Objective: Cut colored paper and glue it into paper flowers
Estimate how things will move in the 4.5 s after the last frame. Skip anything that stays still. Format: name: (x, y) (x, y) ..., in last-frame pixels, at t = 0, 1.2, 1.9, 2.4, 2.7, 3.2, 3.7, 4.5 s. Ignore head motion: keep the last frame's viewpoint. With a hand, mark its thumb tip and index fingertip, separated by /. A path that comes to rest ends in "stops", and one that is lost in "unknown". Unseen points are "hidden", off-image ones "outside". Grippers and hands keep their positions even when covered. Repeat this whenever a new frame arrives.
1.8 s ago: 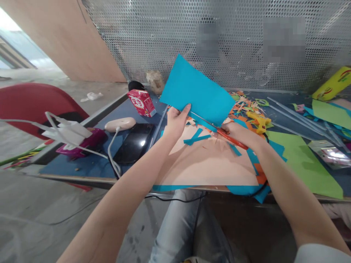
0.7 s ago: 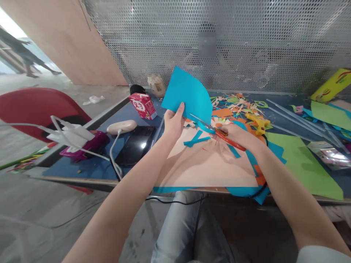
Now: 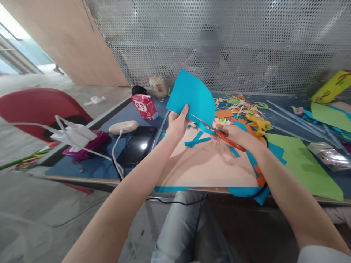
large blue paper sheet: (192, 98) (193, 101) (196, 100) (197, 100) (197, 101) (199, 100) (195, 102) (198, 104)

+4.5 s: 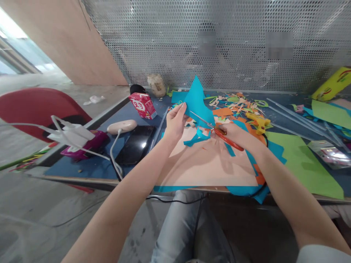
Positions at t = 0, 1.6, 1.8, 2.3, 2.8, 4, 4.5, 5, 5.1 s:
large blue paper sheet: (197, 102) (198, 107) (199, 106) (201, 108) (202, 110) (190, 123) stops
scissors with red and yellow handles: (214, 129) hidden (214, 126) (215, 125) (215, 125) (221, 114) (225, 112) stops
long blue paper strip: hidden hidden hidden hidden hidden (197, 105) (210, 117) (207, 124) (207, 121)
left hand: (187, 103)/(190, 107) (183, 103)/(182, 109) (189, 106)/(187, 113) (193, 108)/(190, 114) (195, 110)/(193, 115) (196, 108)/(195, 109) (211, 123)/(207, 104) (214, 128)/(214, 121) (213, 125)/(211, 121)

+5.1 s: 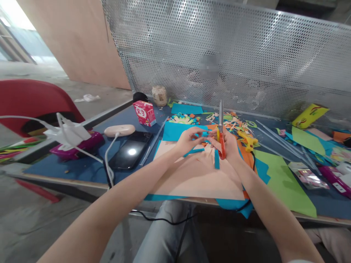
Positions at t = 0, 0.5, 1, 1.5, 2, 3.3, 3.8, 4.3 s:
scissors with red and yellow handles: (221, 129) (228, 124) (218, 130) (213, 137) (212, 139) (214, 141) (217, 142) (223, 133)
long blue paper strip: (203, 135) (193, 125) (194, 129) (194, 132) (194, 134) (194, 138) (193, 143) (193, 143)
left hand: (208, 139)/(206, 136) (195, 124)/(192, 129) (197, 126)/(193, 126) (197, 127)/(193, 126) (199, 131)/(197, 129) (200, 136)/(195, 136) (198, 141)/(198, 140) (198, 137)/(198, 135)
right hand: (208, 137)/(212, 134) (220, 130)/(217, 135) (212, 140)/(214, 145) (213, 148)/(214, 153) (212, 149)/(213, 153) (215, 147)/(218, 155) (219, 149)/(224, 157) (223, 133)/(225, 148)

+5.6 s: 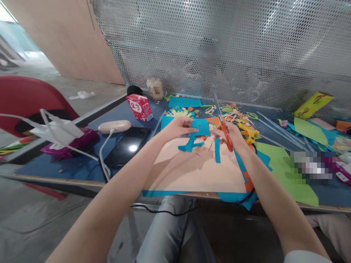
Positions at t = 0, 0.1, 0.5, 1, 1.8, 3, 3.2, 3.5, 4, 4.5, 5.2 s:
large blue paper sheet: (192, 126) (192, 126) (192, 126) (192, 126) (192, 126) (187, 127) (186, 127) (183, 130) (198, 100) (214, 121) (164, 88)
scissors with red and yellow handles: (222, 121) (224, 121) (225, 121) (221, 124) (223, 123) (212, 126) (217, 123) (217, 123) (224, 120) (229, 121) (214, 133)
long blue paper strip: (192, 140) (188, 146) (186, 149) stops
short blue paper strip: (218, 149) (218, 149) (218, 149) (218, 149) (220, 150) (192, 151) stops
left hand: (199, 133)/(198, 129) (197, 140)/(198, 133) (199, 136)/(199, 133) (199, 159)/(203, 152) (222, 178)/(223, 166) (182, 134)/(180, 130) (172, 129)/(160, 117) (163, 121)/(161, 112) (171, 109)/(168, 107) (205, 127)/(203, 125) (168, 100)/(164, 95)
right hand: (209, 131)/(216, 130) (211, 129)/(219, 129) (213, 128)/(220, 129) (212, 132)/(220, 132) (219, 132)/(222, 131) (204, 136)/(209, 134) (206, 132)/(213, 131) (207, 132)/(214, 131) (210, 126)/(217, 127) (217, 124)/(225, 122) (207, 140)/(218, 141)

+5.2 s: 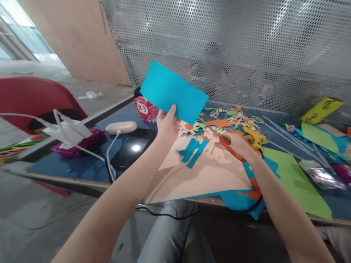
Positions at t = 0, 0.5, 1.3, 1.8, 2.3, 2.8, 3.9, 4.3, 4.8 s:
large blue paper sheet: (174, 91) (164, 84) (169, 85) (166, 86) (172, 96) (168, 91) (189, 107) (189, 107) (188, 103)
scissors with red and yellow handles: (220, 137) (219, 140) (217, 141) (216, 141) stops
left hand: (176, 103)/(172, 98) (174, 101)/(171, 95) (185, 109)/(180, 100) (184, 110)/(180, 104) (184, 110)/(179, 107) (183, 110)/(179, 108) (185, 111)/(181, 110) (186, 111)/(183, 111) (189, 112)/(186, 111)
right hand: (214, 144)/(224, 145) (212, 148)/(221, 148) (212, 148)/(221, 149) (210, 150)/(221, 151) (210, 148)/(223, 150) (210, 149)/(221, 152) stops

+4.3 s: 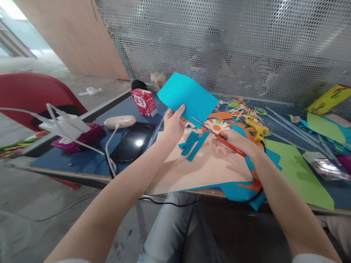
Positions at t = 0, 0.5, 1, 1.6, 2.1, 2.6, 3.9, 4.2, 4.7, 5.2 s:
left hand: (185, 103)/(181, 103) (187, 104)/(184, 102) (189, 106)/(185, 107) (191, 106)/(185, 109) (185, 102)/(185, 100) (187, 104)/(185, 97) (185, 102)/(186, 102) (184, 101)/(185, 100) (186, 102)/(187, 100) (187, 104)/(187, 99)

